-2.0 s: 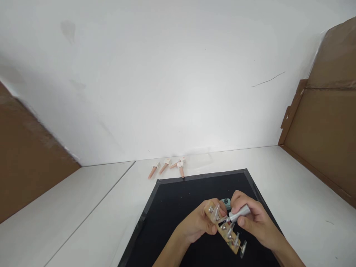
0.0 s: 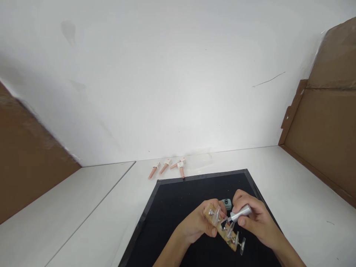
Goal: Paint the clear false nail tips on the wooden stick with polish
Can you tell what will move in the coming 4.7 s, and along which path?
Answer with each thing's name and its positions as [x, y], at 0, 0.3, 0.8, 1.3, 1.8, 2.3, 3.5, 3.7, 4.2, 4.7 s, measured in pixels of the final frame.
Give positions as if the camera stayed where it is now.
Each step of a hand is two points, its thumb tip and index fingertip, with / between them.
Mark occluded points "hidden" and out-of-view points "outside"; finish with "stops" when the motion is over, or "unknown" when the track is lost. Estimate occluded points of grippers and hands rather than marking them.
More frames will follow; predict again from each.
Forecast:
wooden stick with clear nail tips: [221, 227] [221, 227] [221, 228] [221, 230] [222, 239] [224, 242] [227, 245] [227, 245] [226, 247] [225, 248]
silver nail polish brush cap: [240, 214] [241, 212] [241, 213] [242, 210] [248, 205] [247, 207] [242, 213] [242, 212] [244, 210] [248, 206]
left hand: [217, 241]/[219, 218] [217, 242]/[219, 218] [216, 243]/[218, 219] [214, 243]/[219, 219] [211, 245]/[220, 225] [216, 244]/[227, 233] [223, 251]/[227, 236] [223, 250]/[227, 237] [221, 254]/[228, 240] [219, 253]/[227, 242]
right hand: [239, 220]/[234, 218] [239, 218]/[234, 218] [239, 216]/[235, 217] [239, 213]/[236, 213] [248, 206]/[243, 207] [249, 209]/[241, 209] [240, 215]/[236, 217] [240, 215]/[236, 217] [241, 211]/[238, 213] [248, 207]/[242, 208]

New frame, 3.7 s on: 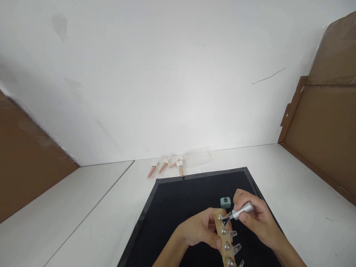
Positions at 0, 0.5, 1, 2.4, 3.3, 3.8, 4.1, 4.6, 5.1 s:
wooden stick with clear nail tips: [226, 245] [225, 247] [224, 248] [224, 245] [220, 236] [219, 221] stops
silver nail polish brush cap: [241, 211] [243, 208] [248, 204] [241, 208] [247, 204] [249, 214] [248, 218] [246, 220] [246, 221]
left hand: [222, 251]/[226, 236] [220, 255]/[227, 239] [218, 253]/[226, 241] [217, 248]/[226, 238] [209, 238]/[220, 225] [208, 219]/[213, 208] stops
right hand: [240, 213]/[236, 216] [241, 209]/[237, 212] [247, 205]/[242, 206] [239, 211]/[235, 212] [249, 203]/[242, 207] [252, 217]/[243, 219] [249, 221]/[242, 223] [246, 223]/[242, 226] [245, 224]/[242, 227]

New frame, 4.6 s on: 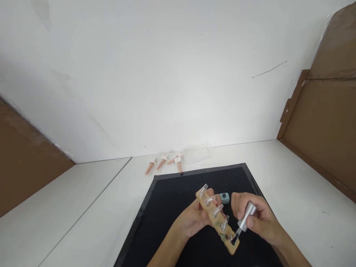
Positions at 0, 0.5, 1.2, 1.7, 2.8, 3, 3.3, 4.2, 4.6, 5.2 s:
wooden stick with clear nail tips: [217, 218] [217, 218] [215, 220] [213, 222] [217, 225] [217, 225] [218, 225] [217, 222] [217, 218] [219, 218]
silver nail polish brush cap: [246, 218] [245, 219] [248, 214] [250, 211] [247, 201] [246, 201] [245, 204] [244, 201] [248, 203] [243, 206]
left hand: [206, 217]/[211, 204] [205, 217]/[211, 204] [201, 219]/[210, 206] [200, 220]/[209, 207] [207, 242]/[212, 216] [208, 242]/[213, 215] [210, 243]/[213, 216] [210, 213]/[219, 205] [209, 209]/[219, 203] [213, 211]/[220, 204]
right hand: [246, 221]/[241, 224] [245, 223]/[241, 225] [246, 215]/[243, 220] [250, 210]/[245, 216] [247, 198]/[241, 202] [246, 201]/[239, 203] [247, 203]/[237, 206] [248, 202]/[240, 204] [249, 204]/[244, 211] [239, 207]/[236, 209]

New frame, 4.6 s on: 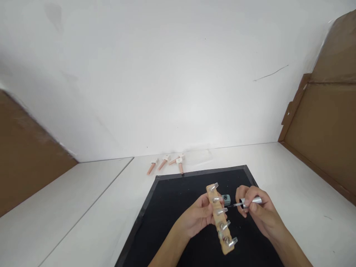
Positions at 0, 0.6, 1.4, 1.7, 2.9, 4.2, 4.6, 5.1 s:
silver nail polish brush cap: [250, 202] [245, 205] [241, 208] [241, 208] [243, 205] [240, 212] [246, 203] [242, 210]
left hand: [213, 208]/[221, 202] [216, 209]/[223, 203] [214, 217]/[221, 206] [214, 218]/[220, 207] [210, 218]/[218, 208] [210, 213]/[220, 204] [208, 213]/[220, 205] [210, 210]/[221, 203]
right hand: [251, 203]/[246, 210] [242, 206]/[238, 208] [239, 210]/[237, 212] [238, 209]/[236, 211] [239, 207]/[239, 210] [239, 215]/[236, 217] [243, 206]/[242, 209] [239, 214]/[236, 216]

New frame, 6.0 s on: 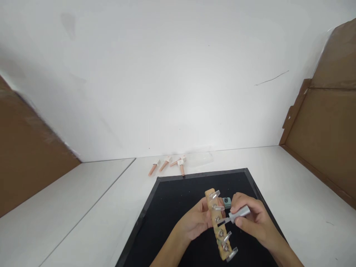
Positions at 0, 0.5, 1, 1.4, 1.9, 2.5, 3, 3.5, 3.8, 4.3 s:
silver nail polish brush cap: [238, 214] [244, 208] [241, 209] [246, 204] [241, 214] [244, 209] [241, 213] [242, 212] [241, 215] [243, 209]
left hand: [211, 215]/[221, 210] [208, 218]/[218, 212] [208, 218]/[219, 212] [208, 213]/[217, 205] [210, 210]/[218, 203] [208, 211]/[217, 203] [209, 210]/[218, 202] [208, 209]/[219, 204] [210, 208]/[219, 203] [207, 210]/[217, 205]
right hand: [236, 220]/[232, 218] [240, 210]/[238, 211] [236, 209]/[235, 212] [244, 202]/[240, 206] [238, 217]/[236, 221] [240, 208]/[240, 213] [238, 216]/[237, 219] [240, 215]/[237, 217] [239, 220]/[236, 221] [239, 209]/[239, 214]

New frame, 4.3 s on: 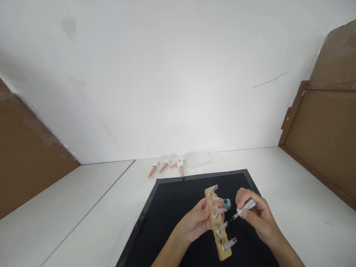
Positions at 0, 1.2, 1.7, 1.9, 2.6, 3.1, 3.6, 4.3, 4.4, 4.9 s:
wooden stick with clear nail tips: [217, 220] [218, 222] [218, 221] [217, 220] [218, 210] [215, 205] [219, 210] stops
silver nail polish brush cap: [245, 208] [245, 209] [241, 211] [243, 207] [247, 201] [248, 198] [247, 202] [246, 206] [245, 206] [244, 209]
left hand: [209, 210]/[219, 205] [211, 210]/[220, 206] [212, 209]/[220, 203] [210, 210]/[219, 206] [212, 194]/[221, 198] [209, 193]/[215, 190] [213, 202]/[217, 189] [214, 203]/[220, 194] stops
right hand: [241, 208]/[240, 213] [242, 210]/[239, 212] [238, 211]/[236, 215] [239, 207]/[239, 211] [245, 195]/[244, 202] [246, 194]/[245, 200] [246, 199]/[243, 204] [246, 205]/[241, 208] [246, 203]/[240, 209] [245, 207]/[239, 214]

